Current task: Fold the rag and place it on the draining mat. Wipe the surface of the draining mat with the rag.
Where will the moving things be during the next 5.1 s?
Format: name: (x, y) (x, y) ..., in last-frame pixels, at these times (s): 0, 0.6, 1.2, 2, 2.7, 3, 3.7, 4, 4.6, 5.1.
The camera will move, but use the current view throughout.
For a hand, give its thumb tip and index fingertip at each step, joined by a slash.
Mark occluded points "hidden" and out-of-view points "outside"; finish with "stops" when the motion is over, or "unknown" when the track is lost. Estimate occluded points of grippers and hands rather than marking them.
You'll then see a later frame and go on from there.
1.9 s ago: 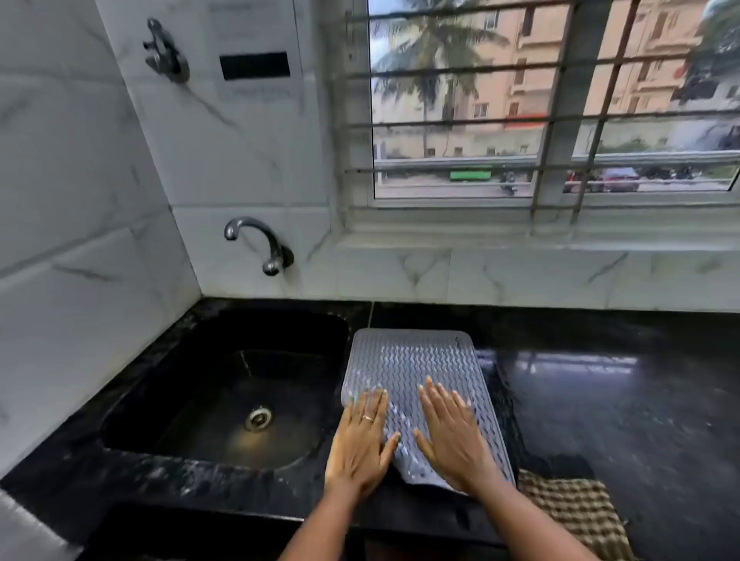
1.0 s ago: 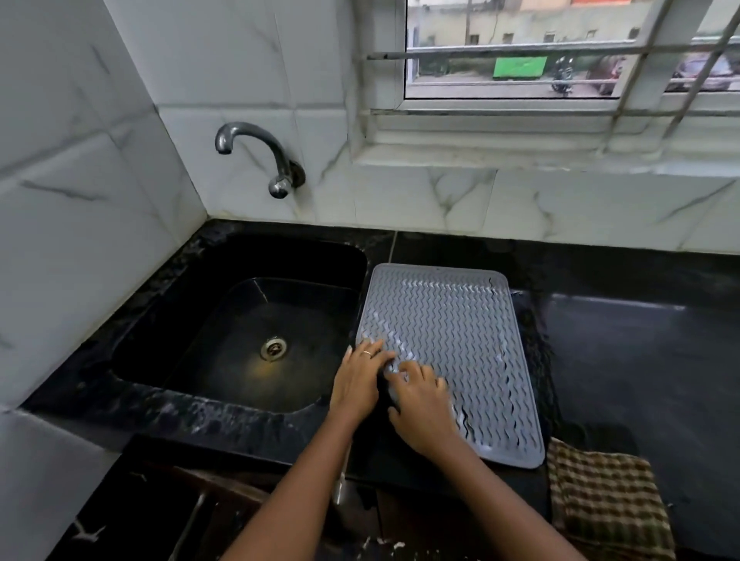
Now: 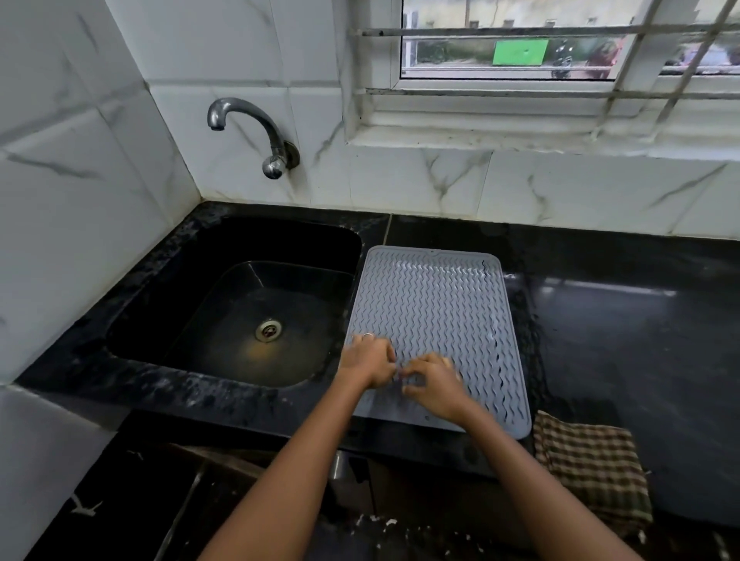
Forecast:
brown checkered rag: (592, 468) (601, 476) (611, 490) (479, 281) (429, 301) (431, 296) (499, 245) (460, 247) (542, 245) (496, 248)
left hand: (397, 361)/(398, 356) (551, 399)/(537, 385) (587, 456)/(546, 430) (442, 306)/(444, 294) (444, 319)/(437, 290) (443, 319)/(437, 291) (445, 258)/(443, 252) (443, 268)/(430, 250) (443, 267)/(429, 247) (444, 266)/(435, 245)
right hand: (403, 386)/(400, 377) (542, 388)/(553, 396) (600, 465)/(609, 450) (481, 294)/(473, 281) (440, 310)/(437, 290) (442, 312)/(442, 286) (490, 259)/(503, 241) (448, 261)/(431, 237) (538, 257)/(506, 250) (494, 261)/(470, 254)

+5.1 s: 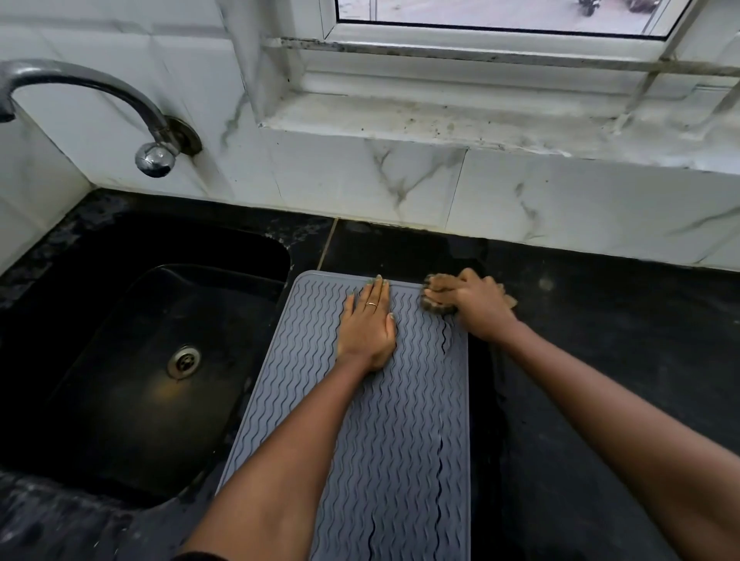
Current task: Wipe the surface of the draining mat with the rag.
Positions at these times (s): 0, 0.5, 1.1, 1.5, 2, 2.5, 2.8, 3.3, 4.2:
brown checkered rag: (460, 295) (479, 281) (476, 382) (464, 317) (466, 380) (461, 373) (445, 450) (455, 343) (444, 347)
left hand: (391, 311)/(383, 277) (431, 341)/(443, 307) (424, 332)/(436, 298) (426, 316)/(433, 293) (429, 310)/(440, 289) (419, 316)/(440, 290) (418, 314)/(440, 288) (429, 316)/(438, 289) (390, 349)/(389, 315)
right hand: (460, 303)/(430, 289) (487, 290)/(465, 260) (455, 381)/(445, 365) (450, 321)/(445, 287) (450, 372)/(437, 367) (445, 361)/(446, 329) (438, 443)/(431, 426) (441, 343)/(449, 312) (430, 359)/(435, 322)

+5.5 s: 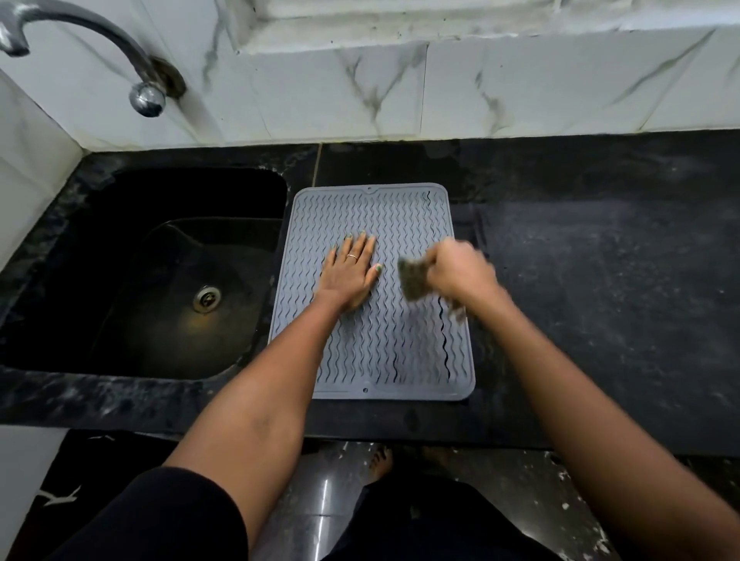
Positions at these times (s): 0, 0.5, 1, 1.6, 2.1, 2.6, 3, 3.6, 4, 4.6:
brown checkered rag: (425, 281) (434, 331) (420, 272) (437, 373) (420, 258) (391, 203) (390, 204) (391, 193) (393, 262) (395, 251)
left hand: (378, 263)/(370, 234) (375, 286)/(366, 255) (373, 339)/(363, 304) (374, 349)/(365, 314) (353, 272)/(351, 265) (367, 211)/(364, 190) (365, 214)/(361, 189) (362, 212)/(361, 188) (363, 213)/(361, 188) (363, 218)/(358, 195)
right hand: (432, 268)/(425, 269) (430, 359)/(415, 319) (424, 294)/(403, 270) (442, 370)/(422, 364) (437, 250)/(411, 238) (374, 214)/(385, 191) (381, 207)/(381, 193) (380, 203)/(380, 177) (389, 276)/(377, 261) (387, 271)/(381, 251)

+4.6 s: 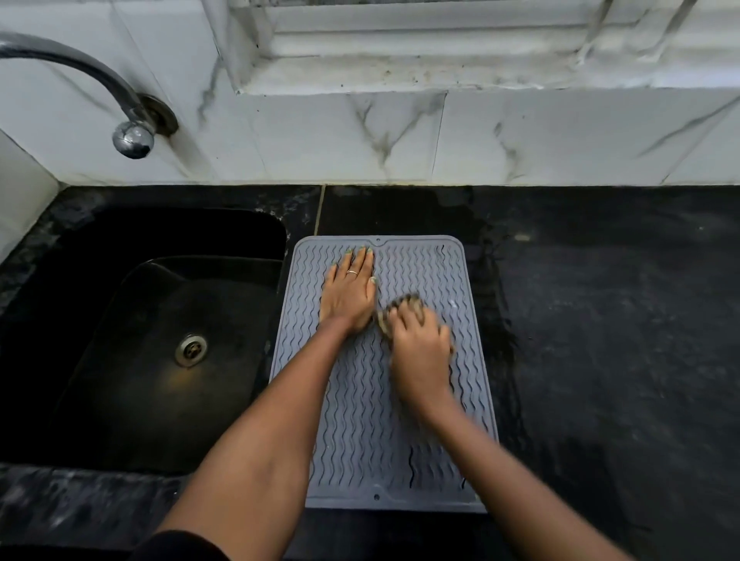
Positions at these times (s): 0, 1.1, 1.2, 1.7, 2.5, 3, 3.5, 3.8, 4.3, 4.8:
brown checkered rag: (410, 318) (420, 331) (405, 294) (410, 438) (427, 438) (419, 509) (387, 241) (385, 256) (383, 314) (383, 317)
left hand: (372, 275)/(366, 248) (369, 337)/(360, 302) (367, 346)/(359, 312) (367, 383)/(359, 345) (369, 413)/(361, 370) (374, 411)/(360, 373) (346, 270)/(334, 243) (346, 268)/(337, 241) stops
right hand: (401, 341)/(393, 317) (412, 330)/(401, 328) (403, 314)/(392, 288) (406, 440)/(396, 436) (432, 438)/(415, 432) (431, 511)/(403, 497) (383, 258)/(380, 224) (365, 260)/(358, 244) (374, 299)/(358, 296) (374, 331)/(361, 314)

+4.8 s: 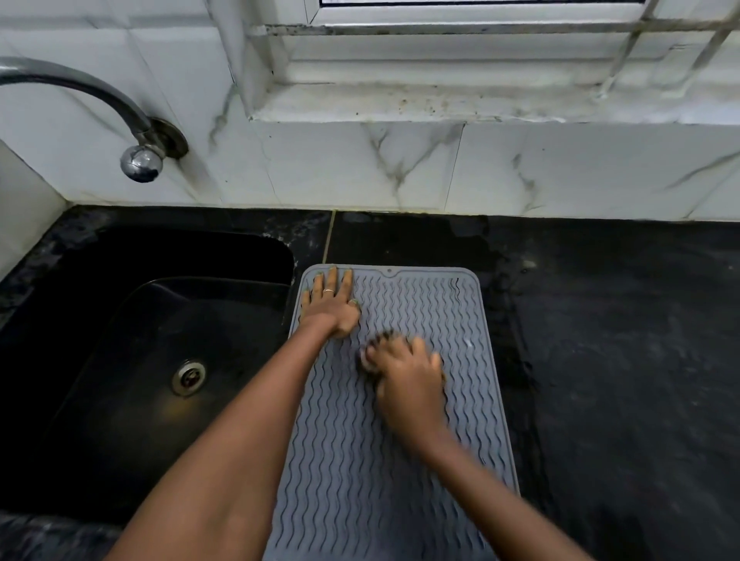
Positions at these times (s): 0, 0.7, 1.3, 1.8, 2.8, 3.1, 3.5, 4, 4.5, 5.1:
brown checkered rag: (393, 356) (380, 309) (384, 304) (380, 473) (372, 445) outside (371, 301) (360, 293) (362, 277) (357, 341)
left hand: (353, 297)/(346, 268) (343, 336)/(339, 303) (343, 355)/(339, 319) (332, 386)/(337, 347) (322, 450)/(323, 401) (311, 413)/(323, 399) (323, 306)/(341, 294) (319, 293)/(324, 264) (320, 292)/(326, 263) (343, 279)/(327, 263)
right hand: (383, 372)/(370, 352) (374, 315)/(363, 302) (375, 316)/(369, 291) (374, 467)/(357, 465) (360, 467)/(353, 440) outside (373, 305)/(366, 295) (350, 299)/(342, 285) (362, 285)/(357, 266) (357, 359)/(347, 329)

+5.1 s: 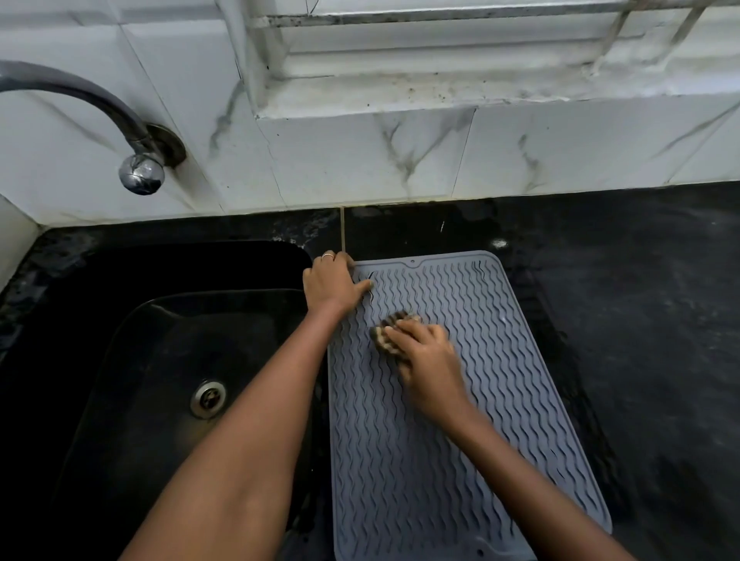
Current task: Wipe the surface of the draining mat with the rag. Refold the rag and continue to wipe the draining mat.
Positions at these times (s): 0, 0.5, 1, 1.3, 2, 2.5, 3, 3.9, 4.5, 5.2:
brown checkered rag: (401, 334) (387, 262) (403, 278) (420, 381) (408, 396) (390, 298) (407, 415) (392, 355) (419, 543) (432, 386)
left hand: (371, 274)/(350, 260) (344, 254)/(342, 257) (370, 269)/(356, 265) (374, 269)/(357, 266) (371, 266)/(355, 264) (349, 310)/(351, 278) (351, 323)/(350, 288) (352, 340)/(348, 305) (362, 346)/(349, 309) (409, 350)/(406, 363)
right hand: (404, 352)/(389, 323) (369, 251)/(366, 246) (387, 289)/(381, 259) (408, 417)/(394, 385) (399, 417)/(380, 398) (379, 309)/(369, 289) (405, 402)/(394, 411) (388, 369)/(373, 343) (434, 534)/(402, 536) (455, 375)/(437, 345)

